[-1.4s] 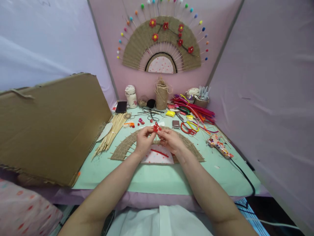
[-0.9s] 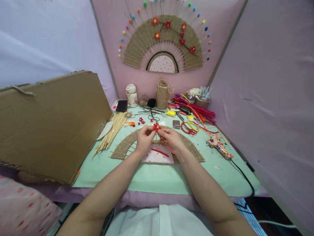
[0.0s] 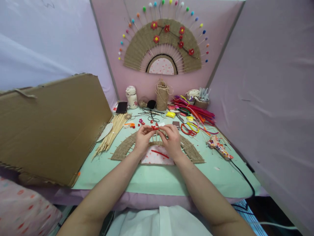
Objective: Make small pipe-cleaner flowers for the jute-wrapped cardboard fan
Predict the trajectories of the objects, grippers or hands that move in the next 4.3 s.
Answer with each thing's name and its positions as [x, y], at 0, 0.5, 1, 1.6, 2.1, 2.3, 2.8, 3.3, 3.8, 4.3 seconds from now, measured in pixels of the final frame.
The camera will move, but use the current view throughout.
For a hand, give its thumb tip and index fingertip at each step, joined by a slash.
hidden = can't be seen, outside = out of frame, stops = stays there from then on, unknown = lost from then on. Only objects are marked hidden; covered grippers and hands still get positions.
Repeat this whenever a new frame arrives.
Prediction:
red pipe-cleaner flower: [154, 128] [157, 130] [156, 129] [158, 133] [159, 135] [159, 135] [159, 135] [154, 127] stops
left hand: [156, 131]/[151, 128] [159, 134]/[155, 131] [158, 132]/[154, 130] [159, 137]/[156, 135] [159, 138]/[157, 136] [159, 138]/[157, 136] [161, 138]/[157, 136] [155, 131]/[150, 128] [155, 131]/[150, 128] [156, 131]/[153, 128]
right hand: [160, 131]/[157, 128] [161, 131]/[158, 131] [160, 131]/[158, 128] [159, 135]/[158, 135] [160, 136]/[159, 136] [160, 136]/[160, 136] [160, 136]/[160, 137] [163, 131]/[162, 127] [157, 132]/[156, 135] [158, 133]/[158, 133]

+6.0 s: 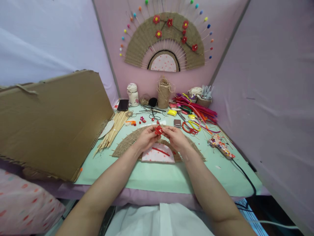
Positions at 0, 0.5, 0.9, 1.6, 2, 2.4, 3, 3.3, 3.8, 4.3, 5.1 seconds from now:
red pipe-cleaner flower: [158, 130] [159, 131] [160, 133] [158, 133] [156, 127] [157, 128] [159, 129] [156, 128] [130, 111] [147, 119] [148, 119]
left hand: [159, 131]/[159, 128] [160, 132]/[161, 130] [162, 132]/[162, 131] [161, 132]/[160, 131] [157, 128]/[157, 128] [157, 129]/[156, 126] [155, 128]/[158, 125] [151, 126]/[153, 123] [128, 109]/[128, 107] [150, 116]/[149, 114] [142, 111]/[141, 110]
right hand: [162, 128]/[161, 131] [163, 128]/[161, 130] [163, 129]/[163, 131] [161, 131]/[161, 133] [162, 126]/[161, 127] [161, 128]/[160, 127] [163, 129]/[161, 128] [166, 127]/[164, 127] [175, 120]/[173, 120] [190, 115]/[187, 115] [159, 125]/[160, 124]

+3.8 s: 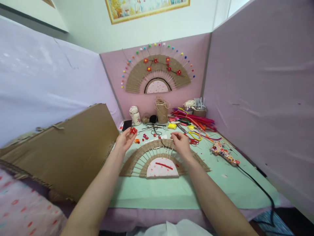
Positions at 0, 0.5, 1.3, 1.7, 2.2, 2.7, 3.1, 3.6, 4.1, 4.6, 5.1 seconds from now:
red pipe-cleaner flower: [133, 130] [149, 136] stops
long forked brown twig: hidden hidden hidden hidden hidden hidden [148, 125] [144, 113] [144, 105] [144, 129] [162, 137]
short brown twig: [162, 142] [162, 142] [162, 142] [162, 121] [167, 116] hidden hidden hidden hidden hidden hidden
left hand: [131, 130]/[131, 128] [152, 133]/[151, 131] [143, 130]/[143, 129] [134, 124]/[135, 122] [124, 119]/[126, 118] [121, 119]/[122, 118] [117, 119]/[119, 119] [120, 119]/[122, 119] [126, 121]/[127, 120] [141, 122]/[143, 124] [155, 131]/[157, 133]
right hand: [172, 134]/[171, 134] [183, 128]/[182, 128] [161, 140]/[162, 139] [163, 121]/[163, 122] [170, 116]/[169, 116] [152, 118]/[151, 118] [143, 124]/[145, 124] [143, 113]/[145, 114] [142, 101]/[144, 102] [137, 120]/[140, 122] [173, 138]/[174, 137]

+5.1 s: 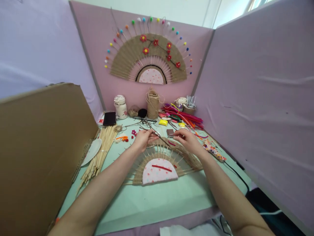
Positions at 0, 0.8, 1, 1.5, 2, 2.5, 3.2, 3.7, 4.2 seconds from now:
long forked brown twig: [160, 136] [162, 137] [164, 138] [167, 141] [167, 142] [167, 143] [168, 142] [168, 143] [166, 141]
left hand: [152, 129]/[154, 131] [156, 135]/[160, 137] [158, 137]/[163, 139] [161, 150]/[158, 154] [150, 144]/[153, 142] [152, 147]/[152, 146] [158, 142]/[160, 137] [154, 136]/[156, 132] [155, 133]/[154, 130]
right hand: [173, 137]/[173, 137] [175, 145]/[173, 142] [175, 145]/[173, 146] [182, 145]/[181, 147] [182, 144]/[181, 146] [183, 146]/[181, 148] stops

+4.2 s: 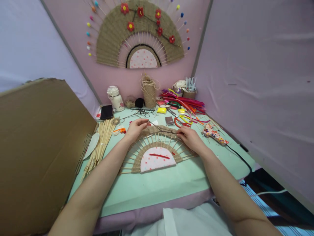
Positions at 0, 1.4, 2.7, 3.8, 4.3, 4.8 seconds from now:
long forked brown twig: [162, 130] [166, 133] [166, 130] [169, 132] [169, 133] [167, 131]
left hand: [149, 123]/[149, 120] [155, 136]/[158, 135] [154, 135]/[155, 134] [157, 134]/[159, 133] [157, 133]/[158, 133] [154, 130]/[155, 130]
right hand: [178, 134]/[177, 135] [182, 134]/[181, 135] [180, 131]/[179, 133] [185, 138]/[184, 140] [183, 138]/[182, 140] [181, 136]/[181, 138]

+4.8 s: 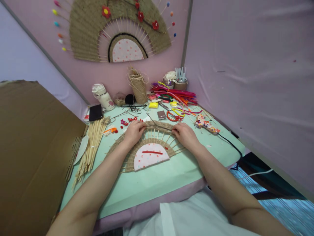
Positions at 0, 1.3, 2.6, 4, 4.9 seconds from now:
left hand: [146, 127]/[147, 127] [144, 127]/[150, 127] [139, 126]/[145, 125] [138, 127]/[144, 128] [129, 123]/[135, 124]
right hand: [173, 130]/[173, 132] [171, 129]/[170, 130] [166, 124]/[165, 125] [164, 129]/[163, 129] [165, 128]/[164, 128]

